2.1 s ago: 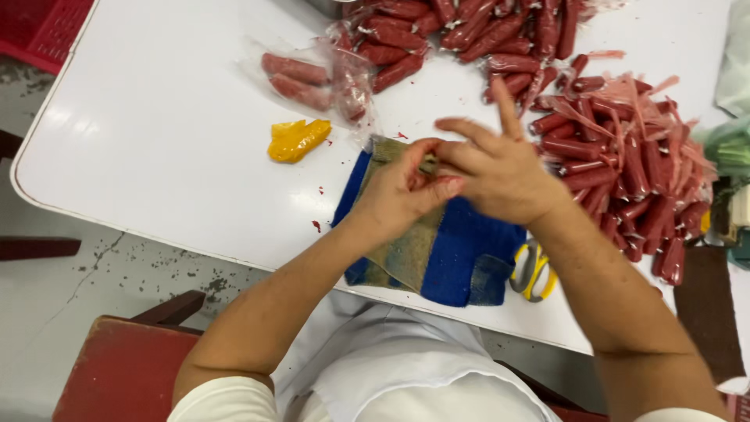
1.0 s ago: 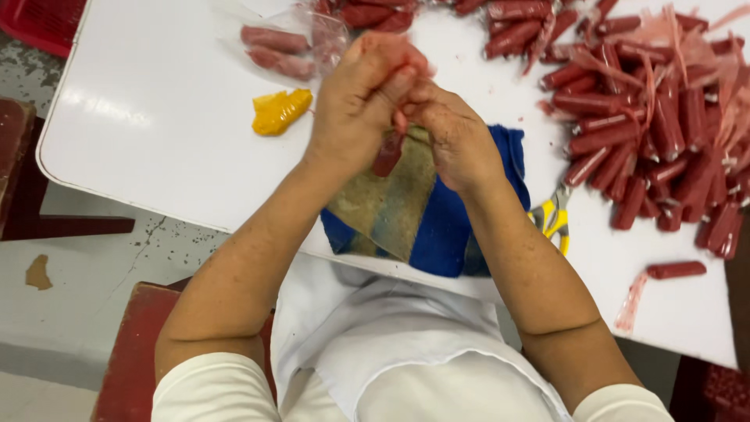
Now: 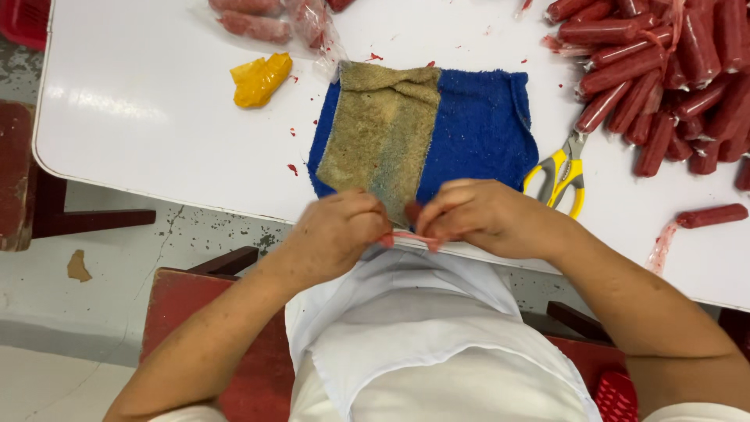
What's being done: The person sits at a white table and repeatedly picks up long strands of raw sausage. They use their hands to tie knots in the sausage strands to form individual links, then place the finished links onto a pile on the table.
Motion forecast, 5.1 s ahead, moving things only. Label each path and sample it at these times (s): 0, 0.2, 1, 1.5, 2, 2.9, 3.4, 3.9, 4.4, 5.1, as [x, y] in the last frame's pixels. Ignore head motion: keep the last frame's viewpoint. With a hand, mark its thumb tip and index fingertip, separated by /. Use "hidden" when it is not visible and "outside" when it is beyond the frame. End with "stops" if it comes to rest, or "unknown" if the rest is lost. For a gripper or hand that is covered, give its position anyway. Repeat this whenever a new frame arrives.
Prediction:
red sausage in clear casing: [416, 216] [404, 226] [443, 194] [443, 170] [484, 170] hidden hidden hidden hidden hidden
red sausage in clear casing: outside outside outside outside outside [431, 159] [409, 177] [380, 184] [329, 119] [375, 92]
left hand: [394, 236]/[397, 235] [434, 228]/[432, 224] [455, 234]/[440, 191] [438, 182]/[417, 142] [439, 78]/[444, 74] [443, 179]/[434, 173] [435, 186]/[400, 190] [395, 207]/[405, 188] [345, 116]/[355, 122] [365, 63]/[375, 70]
right hand: [434, 236]/[424, 239] [449, 211]/[451, 212] [456, 193]/[438, 198] [437, 173]/[465, 145] [483, 131]/[471, 148] [612, 53]/[596, 36] [452, 156]/[442, 165] [446, 128]/[459, 139] outside [393, 107]/[389, 125]

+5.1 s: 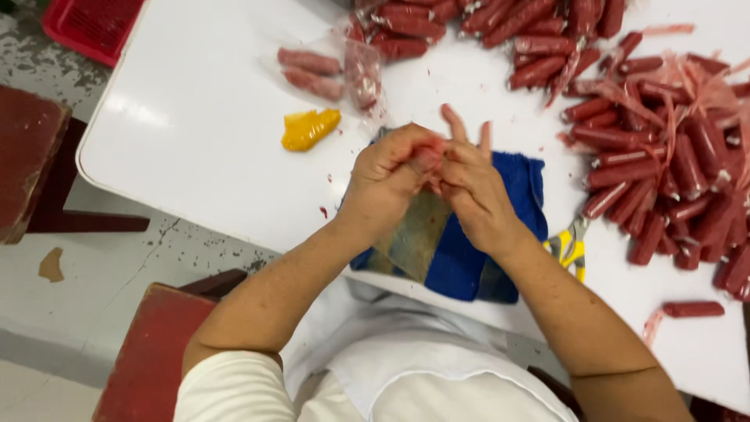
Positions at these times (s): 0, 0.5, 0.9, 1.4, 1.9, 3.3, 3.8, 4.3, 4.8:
red sausage in clear casing: [430, 166] [476, 243] [456, 292] [483, 210] [486, 259] [616, 216] hidden hidden hidden
red sausage in clear casing: [401, 49] [401, 49] [401, 49] [401, 49] [401, 49] [401, 49] [489, 112] [478, 216] [493, 239]
left hand: [436, 148]/[442, 155] [433, 286]/[440, 296] [458, 266]/[466, 272] [480, 238]/[475, 252] [484, 290]/[467, 250] [482, 128]/[499, 126] [473, 126]/[479, 111] [471, 204]/[488, 189] [493, 252]/[490, 222]
right hand: [444, 182]/[435, 194] [439, 264]/[434, 257] [485, 279]/[483, 274] [500, 234]/[493, 230] [494, 272]/[479, 276] [595, 208]/[583, 208] [491, 237]/[493, 196] [446, 262]/[421, 249] [590, 226]/[641, 189]

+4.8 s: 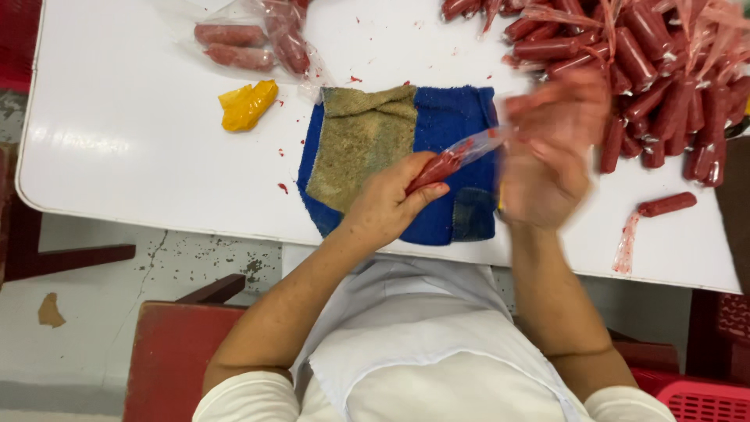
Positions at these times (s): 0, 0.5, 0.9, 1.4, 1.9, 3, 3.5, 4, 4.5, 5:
red sausage in clear casing: [434, 171] [427, 203] [358, 147] [241, 51] outside [405, 210] [405, 247] [397, 167] [431, 170] [448, 164]
left hand: [448, 189]/[442, 160] [430, 200]/[407, 208] [424, 199]/[429, 127] [400, 136]/[394, 55] [314, 127]/[335, 120] [369, 223]/[399, 229] [408, 232]/[415, 224] [419, 181]/[420, 198] [440, 192]/[424, 174] [443, 171]/[447, 161]
right hand: [528, 136]/[565, 83] [445, 192]/[430, 172] [421, 176]/[421, 183] [408, 109]/[396, 113] outside [395, 209]/[392, 210] [436, 229]/[433, 224] [432, 183]/[428, 187] [432, 182]/[422, 174] [430, 172]/[434, 149]

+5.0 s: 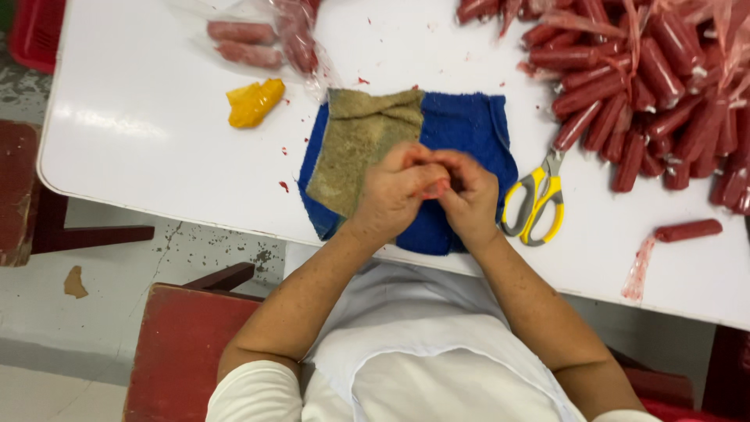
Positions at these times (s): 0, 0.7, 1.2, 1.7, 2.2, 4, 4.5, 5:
red sausage in clear casing: [434, 185] [637, 26] hidden hidden hidden hidden hidden hidden
red sausage in clear casing: hidden outside [406, 158] [412, 187] [386, 207] [284, 124] [332, 111] [403, 203]
left hand: [446, 183]/[451, 173] outside [407, 161]/[411, 146] [438, 200]/[428, 179] [414, 223]/[403, 209] [321, 135]/[327, 130] [349, 83]/[353, 83] [329, 224]/[376, 224]
right hand: [435, 182]/[441, 158] [600, 90]/[628, 49] [456, 150]/[439, 139] [532, 140]/[534, 103] [412, 206]/[408, 197] outside [357, 114]/[354, 131] [384, 225]/[391, 220]

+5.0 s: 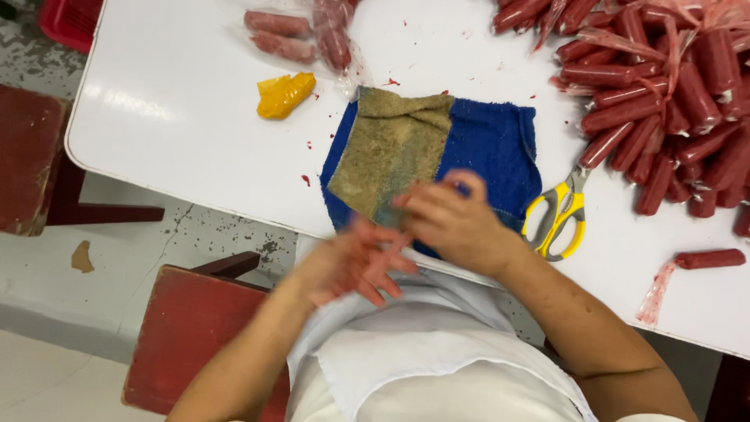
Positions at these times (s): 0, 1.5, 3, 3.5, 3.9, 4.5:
red sausage in clear casing: [428, 211] [444, 210] hidden hidden hidden hidden
red sausage in clear casing: [335, 42] [335, 42] [335, 42] [375, 36] [433, 159] [408, 193]
clear plastic bag with two sausages: [280, 35] [280, 35] [272, 51] [274, 46] stops
left hand: [354, 226]/[397, 229] [455, 228]/[440, 209] [296, 64]/[281, 62] [384, 62]/[375, 34] [435, 177]/[420, 176] [428, 207]/[400, 206]
right hand: [405, 231]/[412, 227] [448, 218]/[438, 209] [501, 165]/[501, 140] [460, 179]/[453, 163] [568, 87]/[535, 73] [446, 172]/[440, 187]

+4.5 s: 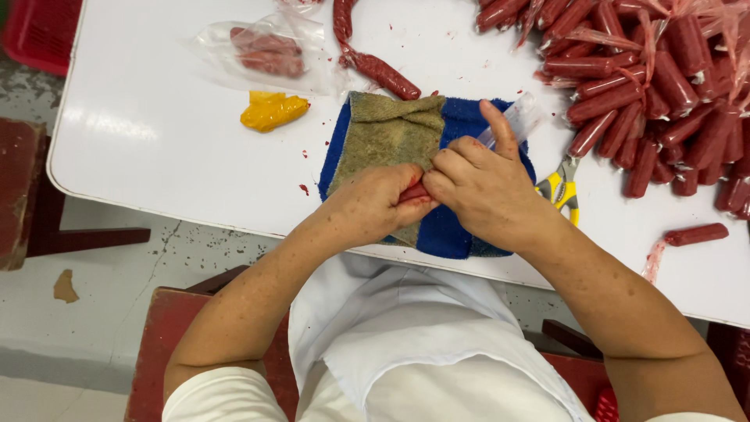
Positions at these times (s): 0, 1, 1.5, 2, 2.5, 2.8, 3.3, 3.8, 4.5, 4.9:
red sausage in clear casing: [414, 191] [333, 151] [346, 72] [472, 154] [457, 232] [433, 177] [453, 198] [456, 195] [462, 214] [478, 179]
left hand: [435, 203]/[406, 204] [350, 149]/[366, 135] [336, 54]/[341, 34] [385, 202]/[418, 173] [415, 242]/[420, 239] [464, 203]/[470, 213] [464, 211]/[459, 193] [456, 229]/[460, 201] [448, 149]/[454, 147] [396, 72]/[398, 69]
right hand: [451, 168]/[446, 183] outside [353, 90]/[336, 93] [447, 186]/[451, 184] [464, 249]/[455, 253] [467, 182]/[469, 186] [456, 206]/[455, 207] [462, 189]/[463, 179] [460, 186]/[444, 207] [637, 52]/outside

